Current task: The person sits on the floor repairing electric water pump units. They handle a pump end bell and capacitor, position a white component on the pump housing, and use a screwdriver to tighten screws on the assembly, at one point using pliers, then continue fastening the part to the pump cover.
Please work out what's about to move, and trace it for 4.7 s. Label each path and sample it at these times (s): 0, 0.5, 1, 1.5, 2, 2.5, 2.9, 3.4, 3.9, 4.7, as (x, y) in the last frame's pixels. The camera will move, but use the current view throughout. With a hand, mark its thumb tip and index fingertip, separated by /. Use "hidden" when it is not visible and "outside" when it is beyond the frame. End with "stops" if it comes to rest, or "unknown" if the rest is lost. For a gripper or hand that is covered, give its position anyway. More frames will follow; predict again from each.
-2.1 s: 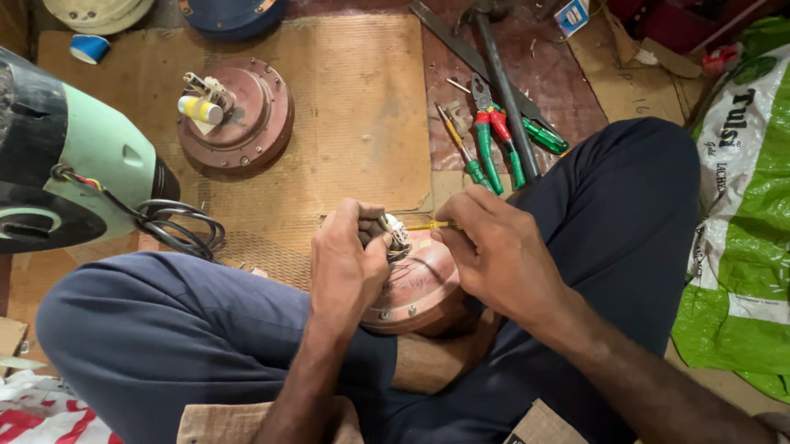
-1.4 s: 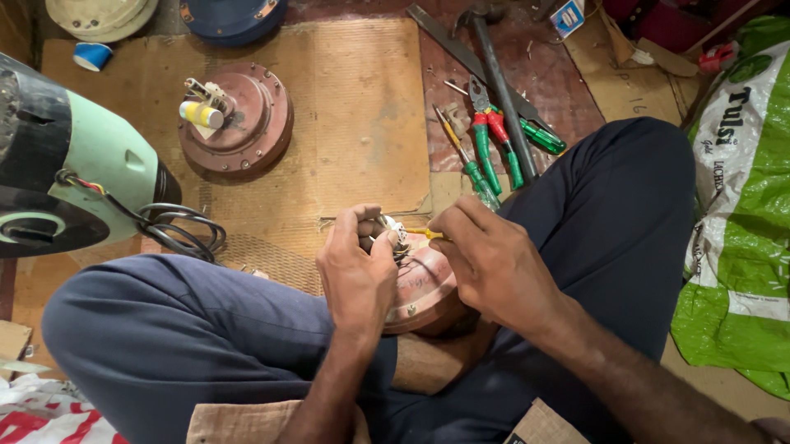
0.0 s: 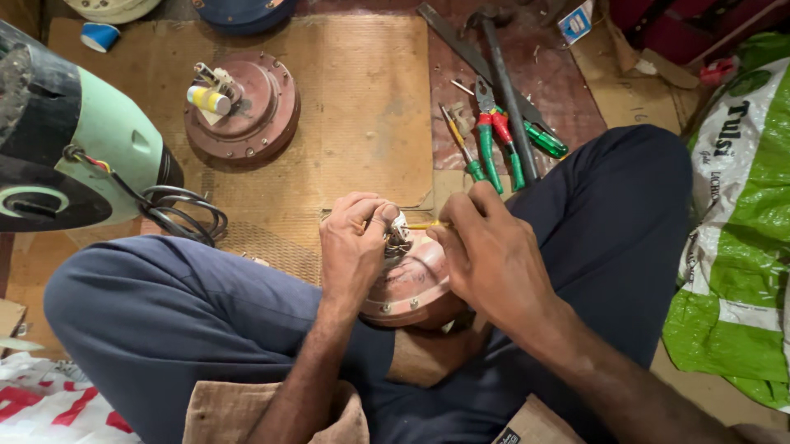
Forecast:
yellow tester screwdriver: (432, 226) (455, 231) (446, 225) (429, 204) (427, 203) (426, 202) (421, 204) (421, 203) (415, 208) (422, 208)
reddish-brown round motor housing with white terminal block: (409, 280) (410, 279) (397, 261) (401, 250) (405, 249) (406, 250) (406, 250) (407, 251) (407, 254) (417, 256)
left hand: (390, 208)/(388, 208) (388, 208)/(388, 211) (380, 191)/(381, 198) (383, 182)/(384, 196) (386, 181)/(389, 193) (387, 180)/(388, 193) (388, 181)/(387, 192) (388, 182)/(388, 193) (390, 184)/(386, 194) (398, 187)/(394, 196)
right hand: (433, 234)/(448, 221) (451, 239)/(458, 217) (445, 232)/(450, 215) (435, 208)/(432, 192) (437, 208)/(430, 190) (434, 209)/(429, 190) (431, 210)/(423, 192) (433, 214)/(425, 194) (421, 207)/(437, 199) (433, 204)/(449, 191)

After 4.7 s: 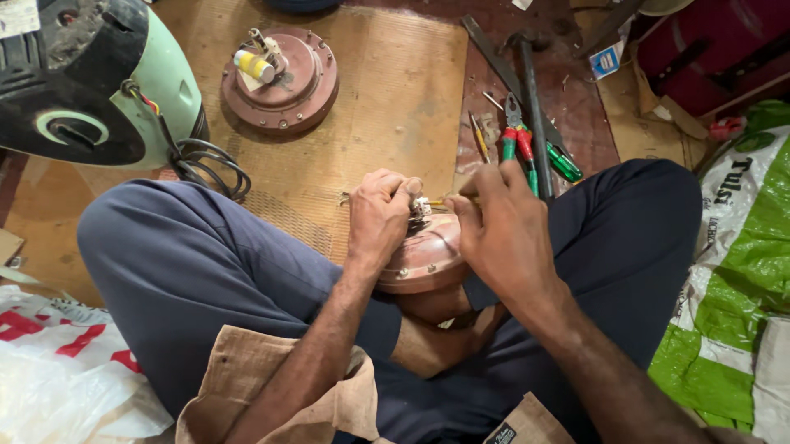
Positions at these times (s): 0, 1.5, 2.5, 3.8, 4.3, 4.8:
yellow tester screwdriver: (442, 202) (478, 200) (463, 200) (459, 209) (465, 208) (475, 204)
reddish-brown round motor housing with white terminal block: (422, 252) (425, 248) (423, 249) (435, 252) stops
left hand: (416, 182)/(409, 191) (413, 178)/(410, 188) (416, 177)/(414, 189) (427, 179)/(423, 188) (434, 179)/(429, 187) (434, 182)/(429, 187)
right hand: (453, 200)/(470, 191) (480, 207)/(484, 187) (462, 205)/(465, 189) (472, 220)/(465, 202) (472, 215)/(469, 200) (463, 197)/(478, 194)

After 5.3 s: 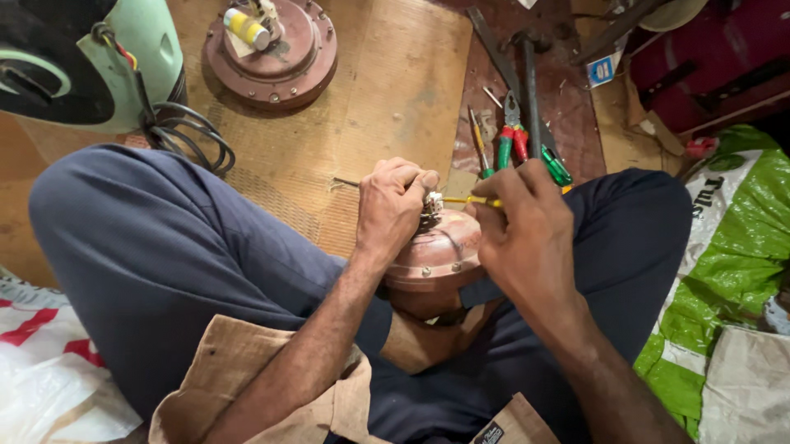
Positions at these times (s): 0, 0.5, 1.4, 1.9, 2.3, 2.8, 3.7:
yellow tester screwdriver: (475, 200) (482, 208) (495, 208) (489, 224) (477, 211) (468, 197) (520, 228)
reddish-brown round motor housing with white terminal block: (433, 248) (435, 249) (430, 251) (419, 253) (412, 245) (408, 243) (421, 256)
left hand: (431, 175)/(425, 182) (431, 177)/(426, 183) (426, 181)/(421, 183) (416, 179)/(411, 186) (409, 170)/(410, 180) (407, 167)/(410, 179) (405, 190)/(405, 197)
right hand: (474, 206)/(484, 191) (474, 201)/(489, 189) (484, 207)/(502, 191) (483, 228)/(496, 209) (474, 213)/(486, 199) (464, 203)/(471, 186) (548, 242)/(533, 230)

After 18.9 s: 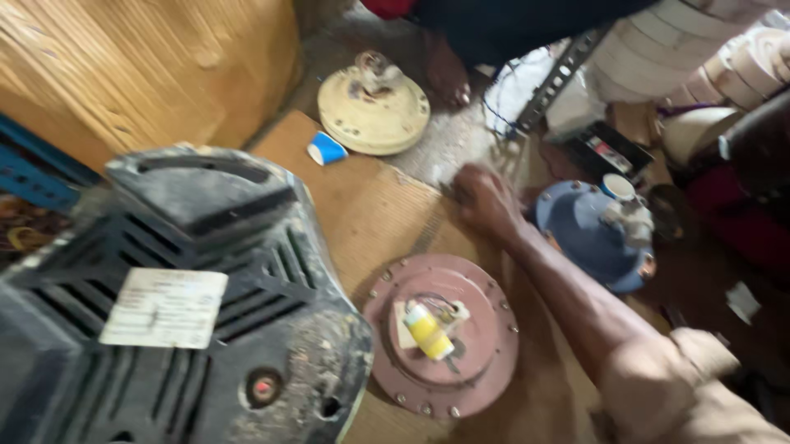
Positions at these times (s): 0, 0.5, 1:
yellow tester screwdriver: (432, 187) (587, 313) outside
right hand: (455, 189)/(455, 180) (455, 153)/(441, 141) outside

